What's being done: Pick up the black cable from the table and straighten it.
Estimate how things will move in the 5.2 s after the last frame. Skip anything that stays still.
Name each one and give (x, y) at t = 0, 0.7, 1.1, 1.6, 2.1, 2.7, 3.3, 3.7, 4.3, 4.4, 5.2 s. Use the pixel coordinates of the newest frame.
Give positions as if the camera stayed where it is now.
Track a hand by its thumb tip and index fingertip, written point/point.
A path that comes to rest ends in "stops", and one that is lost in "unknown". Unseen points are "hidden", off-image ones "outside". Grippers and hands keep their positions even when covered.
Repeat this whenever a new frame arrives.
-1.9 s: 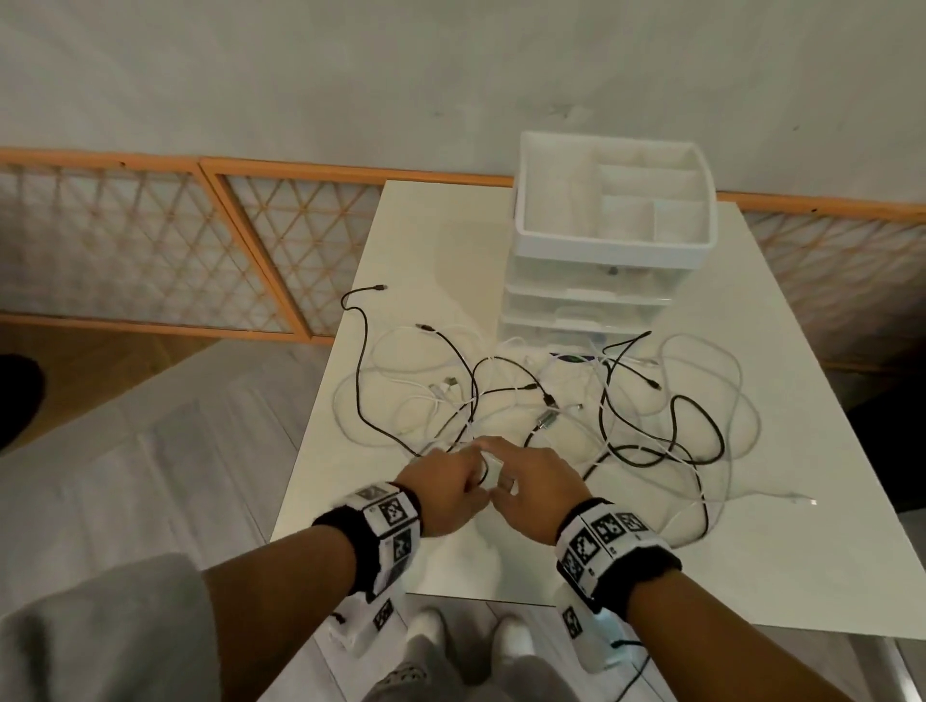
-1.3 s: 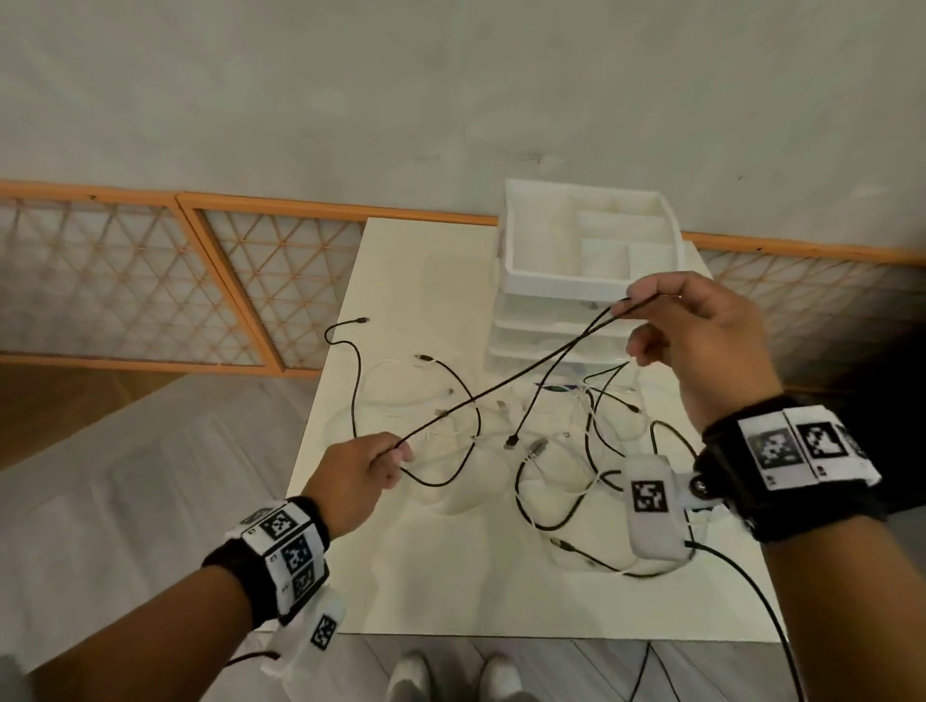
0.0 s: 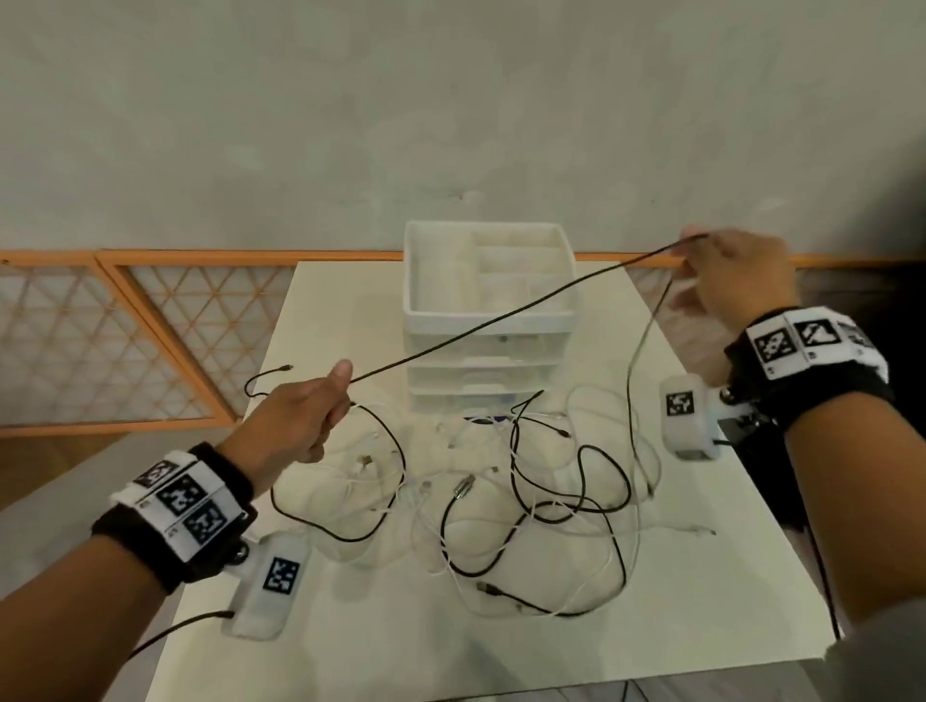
thin black cable: (535, 302) (498, 442) (498, 450) (479, 373) (449, 299) (483, 411) (500, 466) (500, 454) (505, 454) (505, 453) (503, 428)
thin white cable: hidden (447, 547) (419, 492) (477, 384) (465, 169) (525, 254) (595, 301) (559, 284) (567, 409) (563, 411) (503, 433)
left hand: (356, 361)/(329, 416) (382, 461)/(392, 484) (402, 460)/(421, 480) (382, 342)/(389, 378) (421, 331)/(420, 361) (417, 394)/(415, 421) (422, 448)/(426, 472) (377, 429)/(403, 443) (398, 425)/(424, 430) (410, 411)/(426, 426) (375, 471)/(388, 496)
right hand: (691, 238)/(671, 254) (457, 559)/(461, 559) (418, 498)/(415, 512) (538, 435)/(540, 457) (485, 327)/(473, 364) (580, 265)/(550, 263) (679, 224)/(648, 205) (658, 171)/(643, 213) (617, 319)/(601, 292) (629, 380)/(606, 339) (596, 391)/(597, 361)

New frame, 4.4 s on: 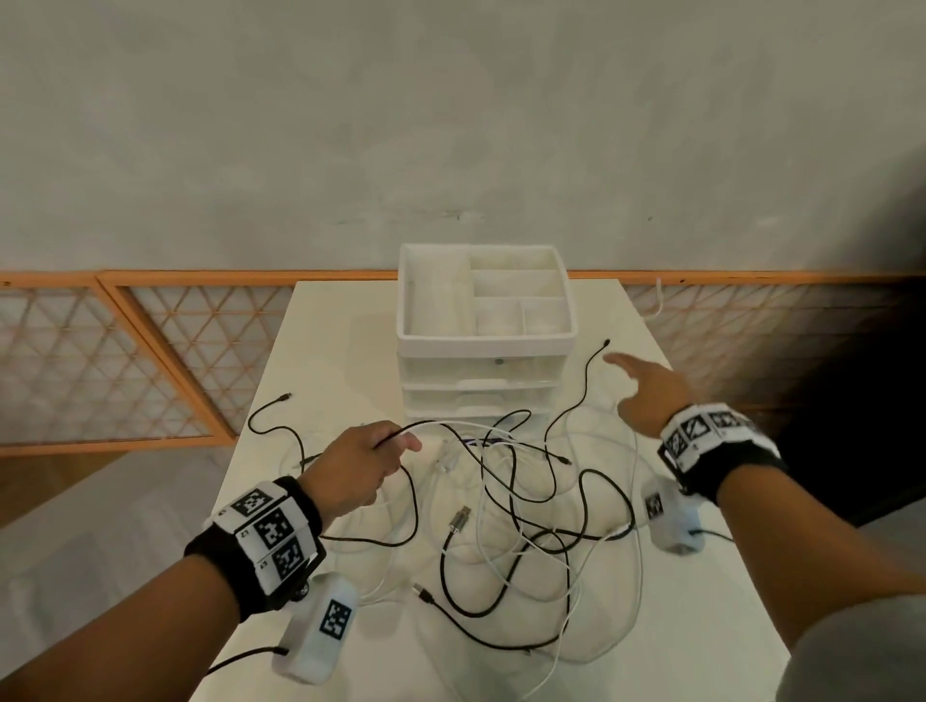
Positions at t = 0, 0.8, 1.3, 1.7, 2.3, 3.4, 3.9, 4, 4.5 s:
thin black cable: (498, 481) (497, 454) (469, 457) (428, 409) (466, 391) (469, 430) (500, 447) (500, 446) (492, 449)
thin white cable: (557, 437) (497, 459) hidden hidden hidden hidden hidden hidden hidden
thick black cable: (547, 534) (547, 534) (556, 533) (524, 488) (493, 447) (516, 399) (634, 338) (642, 331) (597, 393)
left hand: (401, 437)/(417, 453) (365, 500)/(378, 525) (381, 489)/(380, 521) (385, 434)/(399, 463) (382, 330)/(363, 384) (377, 385)/(395, 415) (419, 449)/(410, 489) (412, 456)/(403, 496) (388, 386)/(397, 439)
right hand: (625, 404)/(602, 361) (591, 415)/(592, 384) (444, 588)/(458, 588) (485, 424)/(480, 434) (548, 504)/(559, 533) (604, 347)/(599, 394) (720, 200)/(663, 219) (731, 193)/(658, 222) (655, 250)/(651, 260)

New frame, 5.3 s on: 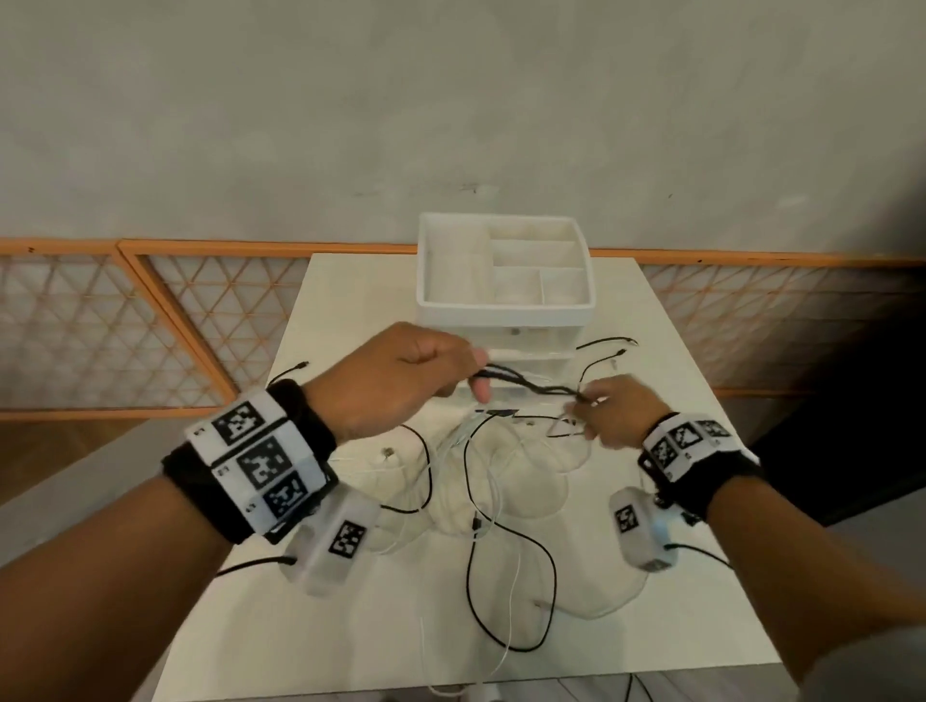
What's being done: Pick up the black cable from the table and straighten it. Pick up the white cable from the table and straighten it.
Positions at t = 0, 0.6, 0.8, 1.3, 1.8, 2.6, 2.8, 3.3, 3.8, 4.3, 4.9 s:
thin black cable: (528, 385) (494, 433) (493, 439) hidden hidden hidden hidden hidden hidden hidden hidden
thick black cable: (557, 389) (550, 414) (543, 437) hidden hidden hidden hidden hidden hidden hidden hidden
black USB cable: (547, 553) (547, 553) (547, 553) (513, 398) (571, 342) (684, 174) (714, 196) (564, 256) (517, 354) hidden hidden
bundle of black and white cables: hidden hidden hidden (499, 419) (511, 395) (550, 412) (537, 458) (514, 432) (499, 361) (498, 427) (477, 446)
left hand: (480, 344)/(484, 395) (374, 470)/(394, 476) (407, 462)/(399, 488) (487, 424)/(486, 456) (446, 356)/(446, 389) (541, 360)/(513, 401) (491, 418)/(449, 443) (430, 364)/(425, 405) (483, 329)/(485, 370) (393, 446)/(413, 463) (364, 511)/(365, 482)
right hand: (563, 404)/(574, 418) (560, 460)/(560, 412) (541, 568)/(529, 529) (546, 392)/(533, 363) (618, 317)/(613, 322) (633, 216)/(614, 262) (712, 210)/(687, 249) (651, 278)/(632, 255) (475, 387)/(488, 398) (567, 412)/(571, 389) (411, 536)/(405, 533)

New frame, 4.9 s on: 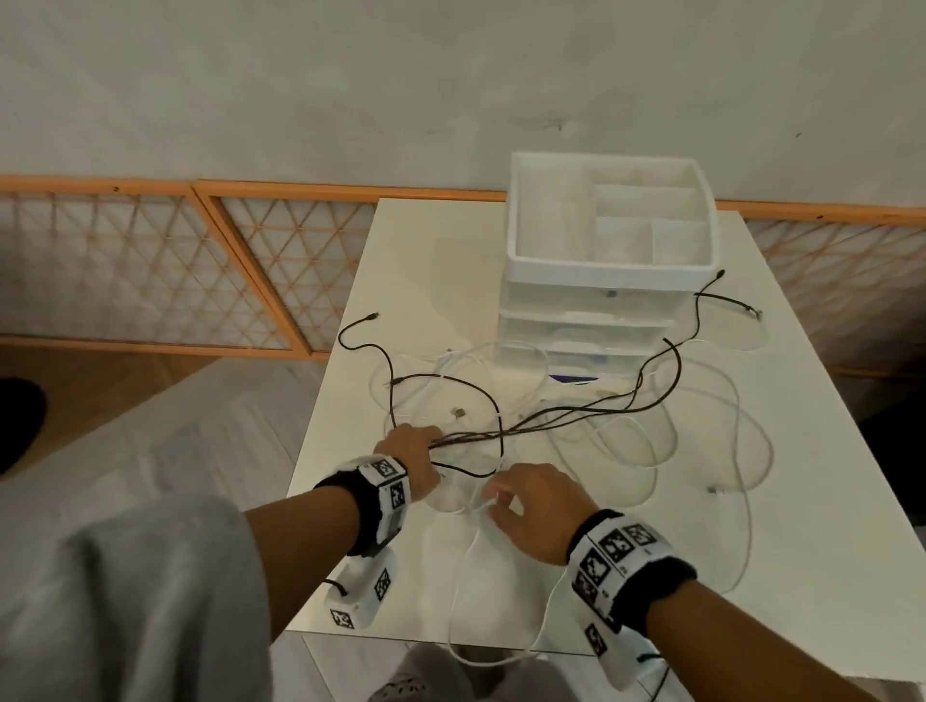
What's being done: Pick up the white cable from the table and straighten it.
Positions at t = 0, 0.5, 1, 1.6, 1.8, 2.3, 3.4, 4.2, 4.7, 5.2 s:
long black cable: (463, 470) (500, 413) (474, 475) (551, 418) (560, 455) (536, 408) (542, 437) stops
white USB cable: (506, 485) (515, 467) (524, 470) (601, 281) (604, 313) (697, 237) (562, 348) (777, 323) (737, 268) (734, 177)
bundle of black and white cables: (557, 415) (564, 411) (552, 412) (567, 393) (561, 375) (592, 408) (577, 296) (591, 403) (590, 405) (580, 393)
left hand: (438, 471)/(438, 441) (483, 449)/(478, 453) (403, 460)/(406, 424) (491, 401)/(482, 398) (478, 330)/(480, 345) (505, 360)/(515, 380) (538, 298)/(545, 319) (486, 338)/(489, 349) (502, 331)/(492, 336) (443, 341)/(445, 350)
right hand: (490, 504)/(482, 499) (480, 517)/(479, 500) (509, 523)/(512, 513) (639, 279)/(626, 289) (626, 308)/(616, 304) (847, 157)/(835, 124) (587, 345)/(576, 344) (771, 229)/(734, 288) (779, 187)/(822, 152) (866, 67)/(900, 54)

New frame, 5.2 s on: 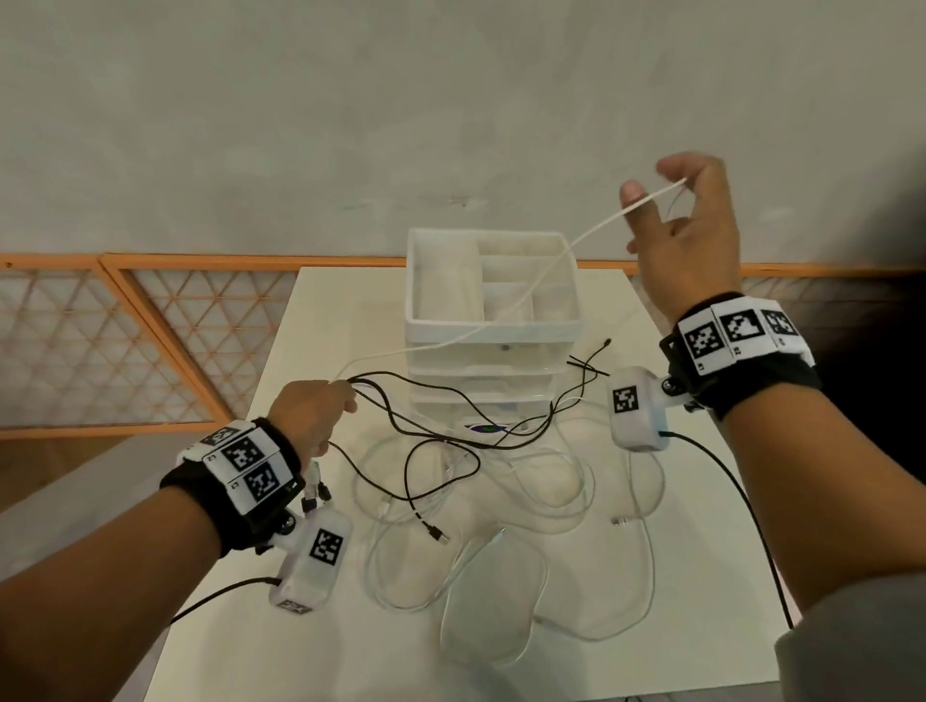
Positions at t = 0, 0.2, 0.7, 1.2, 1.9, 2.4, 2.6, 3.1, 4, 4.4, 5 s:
long black cable: (441, 485) (443, 484) (448, 477) (441, 476) (391, 493) (392, 463) (437, 411) (530, 280) (556, 275) (435, 348) (462, 256)
white USB cable: (564, 253) (567, 275) (566, 359) (481, 400) hidden hidden hidden hidden hidden hidden hidden
bundle of black and white cables: (477, 440) (479, 445) (497, 437) (481, 403) (473, 432) (454, 431) (413, 409) (470, 435) (471, 446) (497, 421) (487, 426)
left hand: (346, 402)/(347, 410) (372, 408)/(352, 412) (402, 350)/(404, 387) (454, 370)/(458, 401) (370, 431)/(365, 453) (341, 427)/(330, 447) (345, 388)/(344, 407) (373, 384)/(371, 403) (345, 433)/(359, 437) (428, 321)/(445, 362) (439, 325)/(437, 363)
right hand: (631, 179)/(657, 169) (604, 212)/(622, 189) (617, 323)/(616, 299) (457, 435)/(466, 433) (399, 490)/(393, 469) (407, 464)/(411, 465) (430, 415)/(423, 417) (565, 247)/(560, 234) (597, 308)/(559, 295) (482, 343)/(447, 346) (507, 264)/(483, 248)

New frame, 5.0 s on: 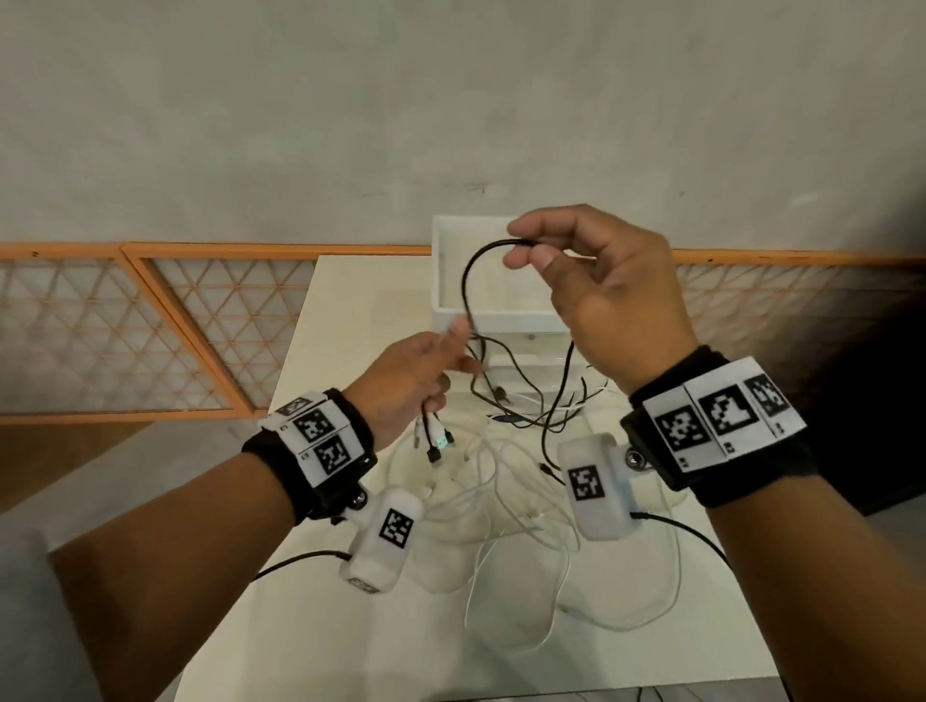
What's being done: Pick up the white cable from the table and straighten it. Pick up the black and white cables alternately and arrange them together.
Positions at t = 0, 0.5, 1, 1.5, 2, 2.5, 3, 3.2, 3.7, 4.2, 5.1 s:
long black cable: (499, 243) (510, 237) (600, 177) (616, 290) (569, 332) hidden hidden hidden hidden hidden hidden
bundle of black and white cables: (521, 417) (522, 430) (526, 443) (512, 423) (521, 432) (547, 377) (503, 413) (518, 419) (498, 406) (521, 408) (508, 420)
white charging cable: hidden hidden hidden (453, 475) (453, 475) (453, 475) (453, 475) (453, 475) (478, 256) (536, 269) (565, 297)
left hand: (474, 313)/(468, 352) (465, 404)/(453, 374) (460, 381)/(460, 403) (413, 330)/(402, 368) (448, 362)/(446, 392) (483, 363)/(486, 402) (393, 436)/(398, 439) (417, 423)/(419, 435) (422, 392)/(429, 406) (421, 340)/(430, 352) (384, 320)/(355, 362)
right hand: (548, 251)/(524, 234) (558, 247)/(535, 227) (662, 185)/(647, 157) (674, 287)/(676, 316) (650, 334)/(652, 290) (601, 374)/(608, 380) (572, 434)/(581, 379) (469, 510)/(445, 471) (503, 244)/(503, 266) (543, 267)/(539, 264) (657, 290)/(643, 304)

